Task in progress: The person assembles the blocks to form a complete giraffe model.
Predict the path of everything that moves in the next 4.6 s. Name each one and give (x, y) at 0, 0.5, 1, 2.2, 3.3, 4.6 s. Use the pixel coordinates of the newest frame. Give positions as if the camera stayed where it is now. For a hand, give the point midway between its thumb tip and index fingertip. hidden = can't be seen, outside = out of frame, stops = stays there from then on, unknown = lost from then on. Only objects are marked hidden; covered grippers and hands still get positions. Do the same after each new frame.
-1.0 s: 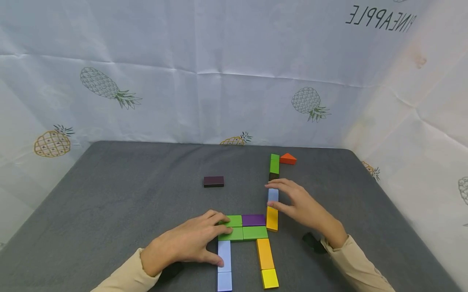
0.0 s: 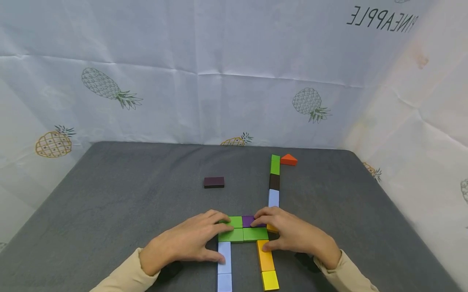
dark brown rectangular block: (214, 182) (214, 182) (214, 182) (214, 188) (207, 209) (210, 224)
left hand: (230, 248) (220, 212) (219, 191) (218, 190) (210, 212) (211, 231)

